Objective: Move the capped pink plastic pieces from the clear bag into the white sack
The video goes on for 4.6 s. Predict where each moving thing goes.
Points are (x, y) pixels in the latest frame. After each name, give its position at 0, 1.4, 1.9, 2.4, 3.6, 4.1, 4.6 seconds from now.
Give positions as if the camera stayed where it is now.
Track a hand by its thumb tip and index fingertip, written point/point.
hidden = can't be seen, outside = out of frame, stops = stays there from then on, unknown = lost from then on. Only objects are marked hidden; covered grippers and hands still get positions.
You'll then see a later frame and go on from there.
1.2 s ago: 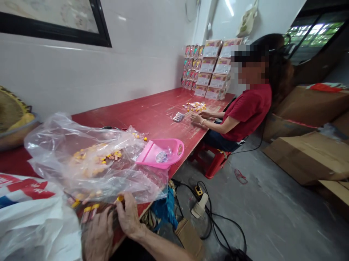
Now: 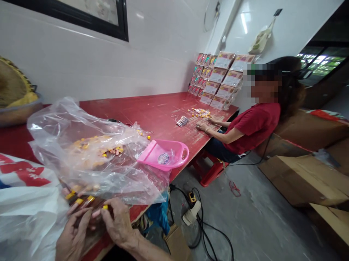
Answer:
pink plastic piece with yellow cap: (102, 210) (119, 207) (115, 210) (118, 208) (118, 210) (117, 211) (111, 216)
left hand: (89, 211)/(88, 210) (111, 210)/(115, 203) (109, 209)/(109, 201) (111, 209)/(111, 206) (112, 211)/(111, 205) (112, 210)/(110, 204) (102, 219)/(104, 207)
right hand: (103, 210)/(98, 208) (112, 214)/(110, 209) (109, 220)/(108, 208) (111, 218)/(113, 203) (108, 219)/(113, 206) (108, 225)/(112, 213) (104, 225)/(106, 213)

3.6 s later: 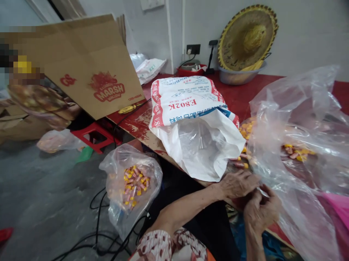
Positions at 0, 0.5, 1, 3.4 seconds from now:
clear plastic bag of capped pink pieces: (297, 149) (297, 149) (297, 149) (288, 131)
pink plastic piece with yellow cap: (263, 193) (260, 192) (256, 189) hidden
left hand: (257, 186)/(255, 181) (255, 185)/(256, 180) (248, 181)/(255, 176) (249, 174)/(254, 168)
right hand: (256, 189)/(260, 185) (253, 191)/(256, 187) (254, 189)/(253, 182) (289, 141)/(285, 143)

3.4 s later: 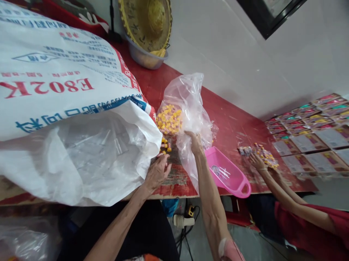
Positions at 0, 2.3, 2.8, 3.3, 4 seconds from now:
clear plastic bag of capped pink pieces: (185, 123) hidden hidden (194, 126) (191, 127)

